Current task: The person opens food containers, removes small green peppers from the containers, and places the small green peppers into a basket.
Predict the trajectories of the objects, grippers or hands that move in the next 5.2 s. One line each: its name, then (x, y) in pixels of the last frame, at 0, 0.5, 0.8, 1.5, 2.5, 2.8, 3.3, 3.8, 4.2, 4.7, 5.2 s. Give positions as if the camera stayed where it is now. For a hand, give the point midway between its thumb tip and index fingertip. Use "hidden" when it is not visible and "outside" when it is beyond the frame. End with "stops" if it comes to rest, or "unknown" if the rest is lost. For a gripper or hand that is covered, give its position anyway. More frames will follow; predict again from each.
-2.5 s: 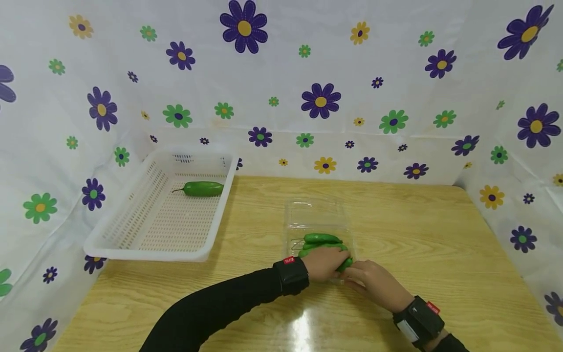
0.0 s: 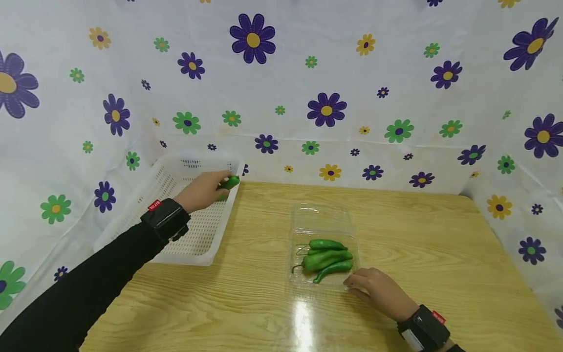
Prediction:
short green pepper: (224, 183) (211, 189) (207, 193) hidden (210, 207) stops
curved green pepper: (333, 269) (333, 269) (333, 269) (333, 269) (333, 269) (333, 269) (333, 269) (333, 269) (333, 269) (342, 268) (344, 273)
left hand: (227, 186) (212, 192) (209, 195) unknown

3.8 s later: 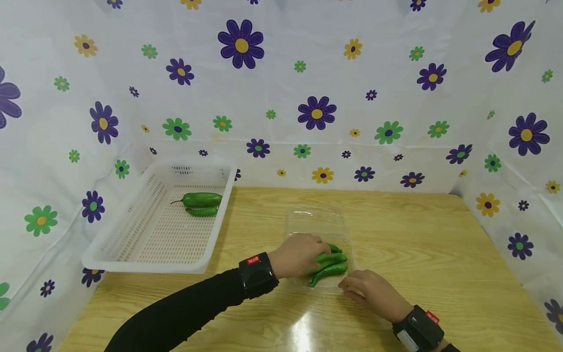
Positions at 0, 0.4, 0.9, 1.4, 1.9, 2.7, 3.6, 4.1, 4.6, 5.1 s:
curved green pepper: (328, 271) (328, 271) (336, 270) (337, 274) (337, 279) (337, 274) (338, 265) (300, 223) (232, 189) (202, 194)
left hand: (312, 256) (319, 266) (319, 271) (323, 274) (325, 273) (327, 273) (332, 259) (296, 222) (234, 191) (205, 195)

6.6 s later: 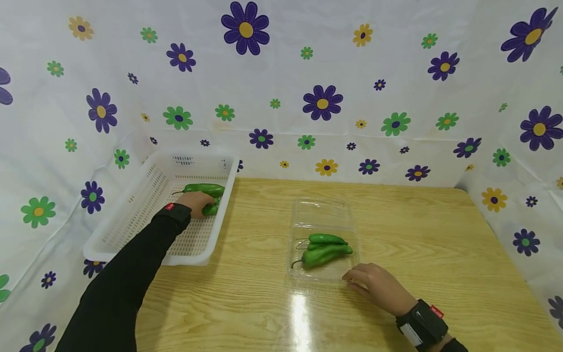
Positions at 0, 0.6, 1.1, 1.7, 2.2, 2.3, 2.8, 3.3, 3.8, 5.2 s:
left hand: (204, 211) (203, 199) (225, 189) (276, 213) (314, 245) (317, 249) (324, 252) (322, 250) (321, 249) (323, 255)

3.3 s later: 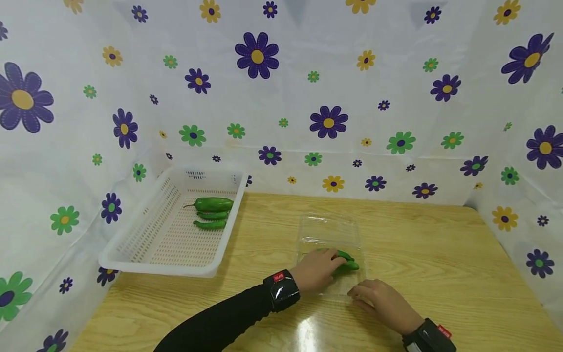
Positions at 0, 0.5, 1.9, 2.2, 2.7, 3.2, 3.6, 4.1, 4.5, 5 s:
large thick green pepper: (336, 268) (336, 270) (335, 274) (334, 273) (336, 273) (336, 275) (338, 270) (332, 258) (318, 246) (262, 213)
left hand: (328, 264) (327, 263) (328, 270) (329, 270) (330, 270) (331, 272) (332, 267) (324, 254) (308, 243) (260, 213)

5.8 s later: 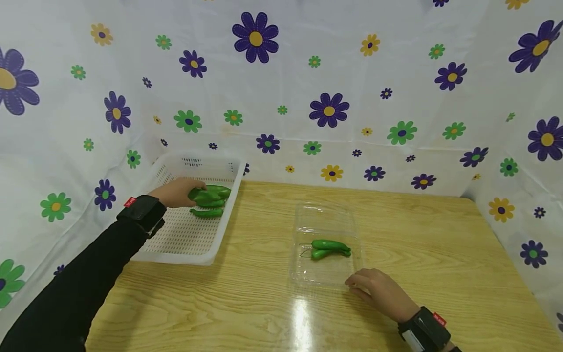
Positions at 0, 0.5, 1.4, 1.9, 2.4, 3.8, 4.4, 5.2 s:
large thick green pepper: (202, 197) (204, 215) (202, 221) (203, 220) (202, 219) hidden (201, 217) (201, 217)
left hand: (199, 197) (204, 214) (205, 221) (205, 220) (204, 217) (255, 201) (317, 235) (323, 241)

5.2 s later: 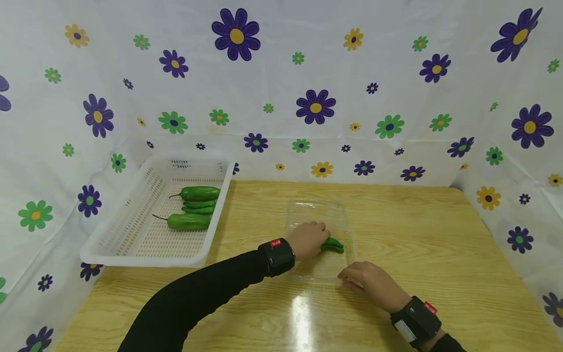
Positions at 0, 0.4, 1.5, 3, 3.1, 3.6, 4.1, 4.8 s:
slender green pepper: (326, 247) (329, 251) (330, 259) (323, 247) (321, 243) (292, 219) (241, 181) (168, 180)
left hand: (313, 239) (314, 245) (318, 254) (316, 244) (313, 241) (283, 221) (236, 186) (168, 184)

